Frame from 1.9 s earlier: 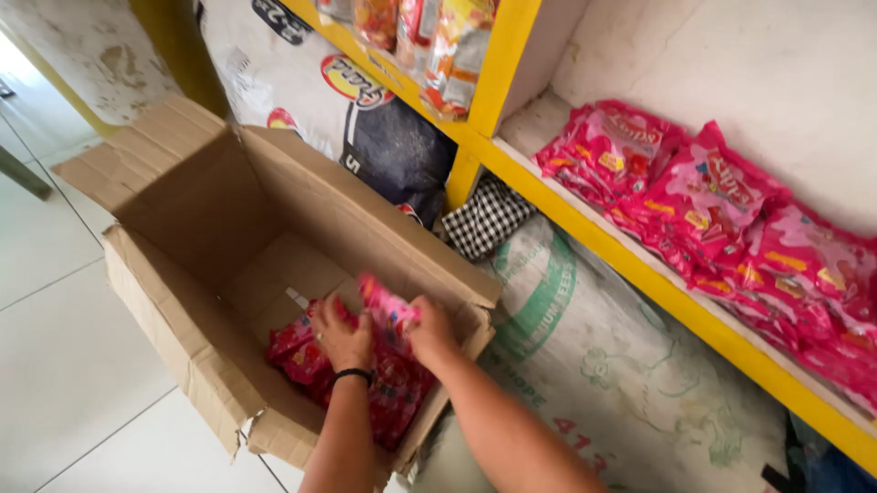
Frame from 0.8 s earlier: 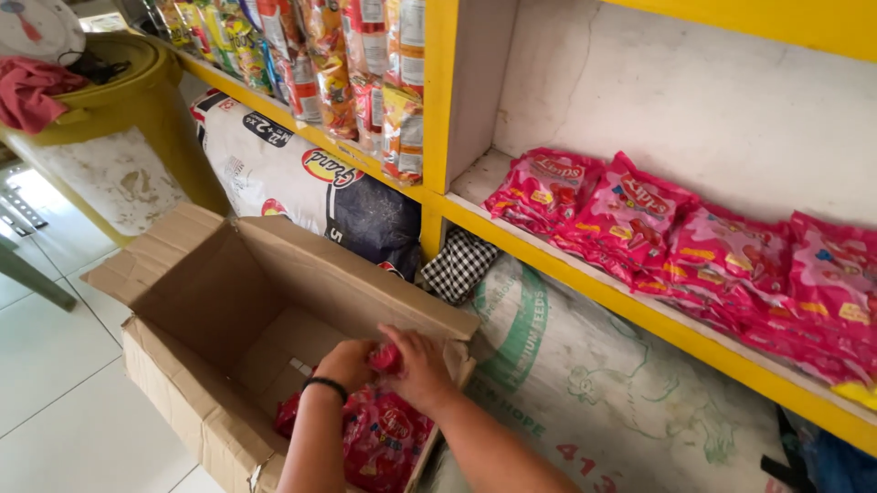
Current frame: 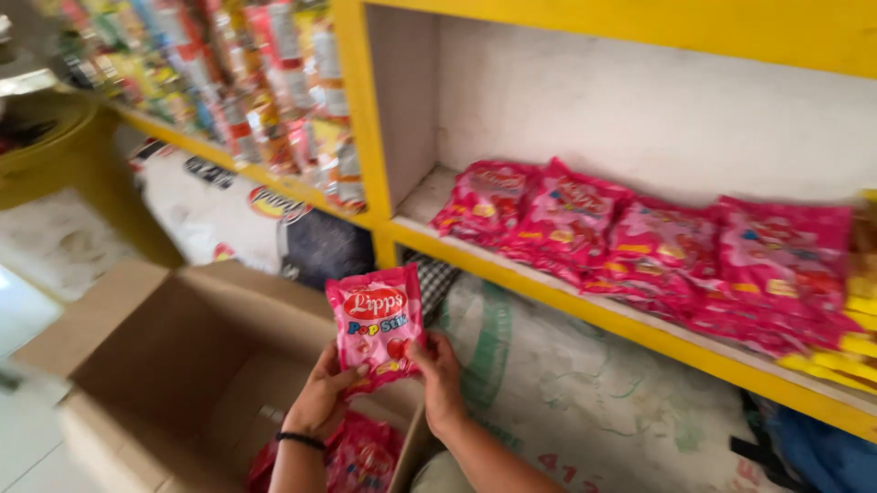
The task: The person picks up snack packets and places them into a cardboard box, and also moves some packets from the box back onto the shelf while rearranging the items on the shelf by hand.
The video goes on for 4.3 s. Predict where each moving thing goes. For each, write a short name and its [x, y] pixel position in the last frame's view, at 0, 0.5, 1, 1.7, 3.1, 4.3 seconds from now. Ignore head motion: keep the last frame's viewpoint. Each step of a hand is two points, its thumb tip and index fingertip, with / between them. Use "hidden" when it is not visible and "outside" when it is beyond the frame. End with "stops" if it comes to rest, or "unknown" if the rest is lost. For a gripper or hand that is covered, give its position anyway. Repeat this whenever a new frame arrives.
pink Lipps Pop Stix packet: [377, 326] [528, 275] [634, 225] [647, 220] [651, 230] [651, 230]
left hand: [364, 369]/[361, 334] [535, 286]/[537, 265] [661, 211]/[637, 180] [651, 246]/[641, 214] [309, 402]/[308, 404] [291, 372]/[284, 388]
right hand: [412, 346]/[415, 338] [596, 306]/[608, 283] [718, 270]/[732, 255] [709, 272]/[720, 254] [298, 420]/[299, 416] [307, 391]/[309, 403]

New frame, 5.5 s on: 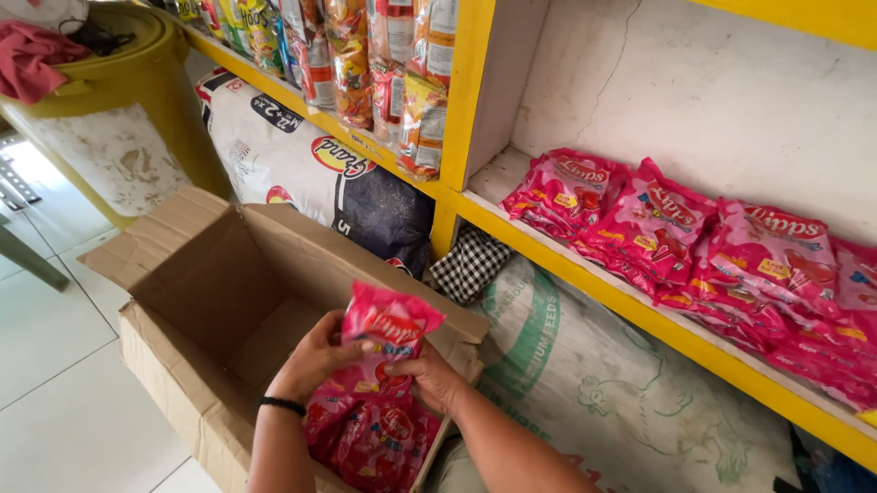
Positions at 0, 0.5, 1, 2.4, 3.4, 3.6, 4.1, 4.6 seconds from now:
pink Lipps Pop Stix packet: [382, 340] [387, 320] [500, 301] [660, 219] stops
pink Lipps Pop Stix packet: hidden hidden hidden hidden hidden hidden [357, 412] [356, 386]
left hand: [369, 343]/[360, 317] [372, 329]/[374, 321] [488, 357]/[495, 307] [575, 265]/[567, 262] [369, 388]/[368, 386] [366, 394]/[358, 387] [368, 419]/[362, 419] [341, 397]/[343, 393]
right hand: [387, 369]/[380, 336] [414, 337]/[402, 333] [532, 369]/[531, 344] [603, 301]/[609, 277] [390, 407]/[389, 409] [382, 407]/[386, 407] [367, 406]/[375, 404] [371, 384]/[399, 347]

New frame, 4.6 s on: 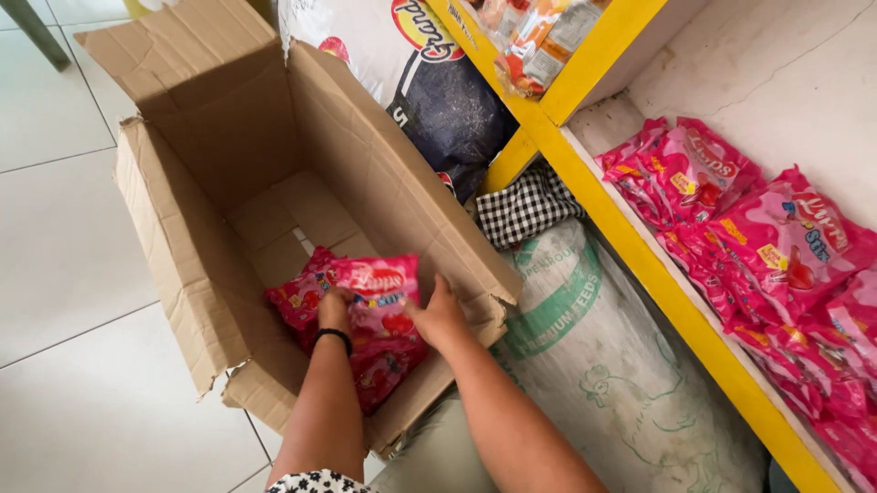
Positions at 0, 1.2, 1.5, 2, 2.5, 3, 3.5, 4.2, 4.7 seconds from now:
pink Lipps Pop Stix packet: [375, 294] [405, 289] [393, 286] [386, 255] [545, 239] [757, 165] [752, 169] [735, 175] [735, 175]
left hand: [350, 297]/[353, 293] [364, 270]/[384, 268] [377, 277]/[380, 270] [382, 274]/[378, 245] [523, 272]/[536, 212] [718, 167]/[742, 99] [710, 195]/[745, 164] [605, 251]/[598, 249] [452, 276]/[443, 275]
right hand: [404, 303]/[441, 274] [415, 284]/[418, 281] [413, 297]/[444, 282] [413, 293]/[428, 270] [577, 284]/[590, 266] [742, 240]/[782, 209] [769, 221]/[781, 202] [629, 274]/[634, 258] [478, 318]/[474, 300]

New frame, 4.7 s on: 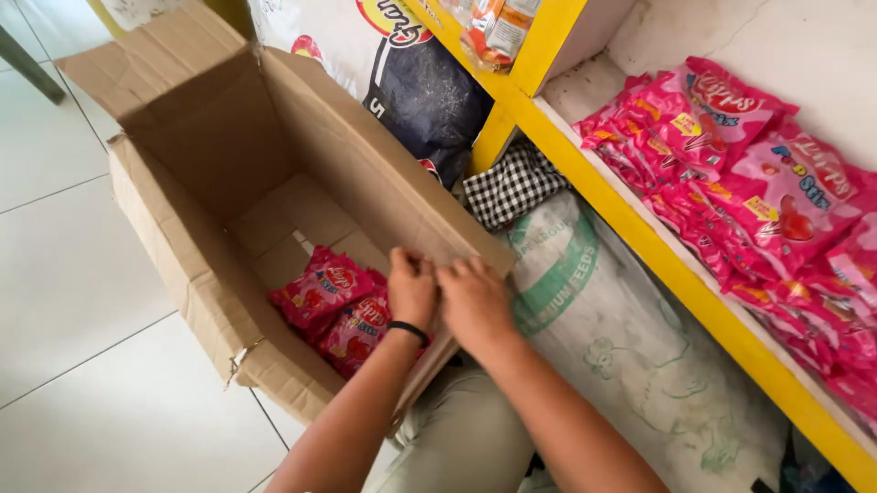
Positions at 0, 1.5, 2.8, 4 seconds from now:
pink Lipps Pop Stix packet: hidden [373, 319] [371, 246] [565, 276]
left hand: [428, 256]/[420, 255] [338, 315]/[327, 304] [364, 258]/[369, 243] [643, 287]/[650, 267]
right hand: [449, 292]/[444, 275] [389, 331]/[398, 322] [409, 267]/[424, 244] [687, 357]/[703, 301]

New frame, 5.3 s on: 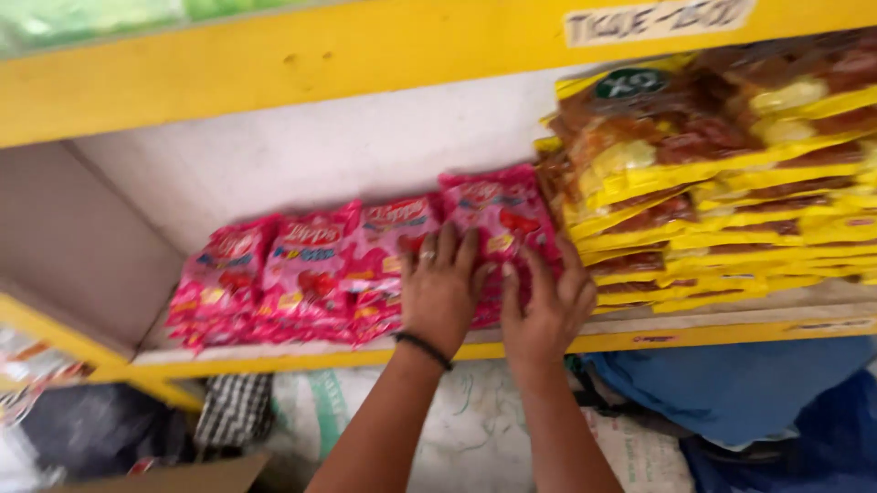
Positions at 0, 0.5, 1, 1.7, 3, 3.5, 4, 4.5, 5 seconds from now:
left hand: [488, 269]/[469, 228] [410, 341]/[401, 309] outside outside outside outside outside outside outside
right hand: [510, 268]/[526, 246] [455, 298]/[461, 291] outside outside outside outside outside outside outside

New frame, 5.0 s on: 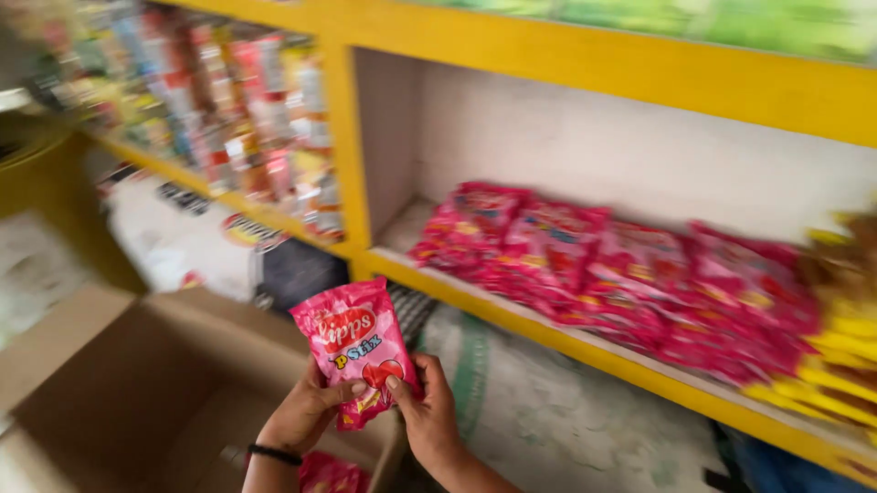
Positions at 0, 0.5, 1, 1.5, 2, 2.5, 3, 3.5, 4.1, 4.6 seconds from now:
pink Lipps Pop Stix packet: [356, 351] [518, 265] [653, 231] [661, 241] [664, 240] [646, 241] [647, 247] [647, 247] [647, 247] hidden
left hand: [362, 387]/[356, 338] [545, 306]/[523, 254] [659, 240]/[631, 204] [674, 254]/[657, 229] [638, 316]/[634, 296] [611, 299]/[620, 282] [623, 304]/[623, 296] [547, 321]/[541, 317] [387, 381]/[381, 381] [304, 461]/[296, 464]
right hand: [392, 379]/[400, 363] [591, 319]/[618, 289] [711, 291]/[736, 265] [725, 293]/[736, 275] [727, 297]/[739, 285] [676, 310]/[679, 287] [673, 310]/[680, 304] [610, 316]/[619, 307] [393, 438]/[392, 416] [319, 459]/[319, 457]

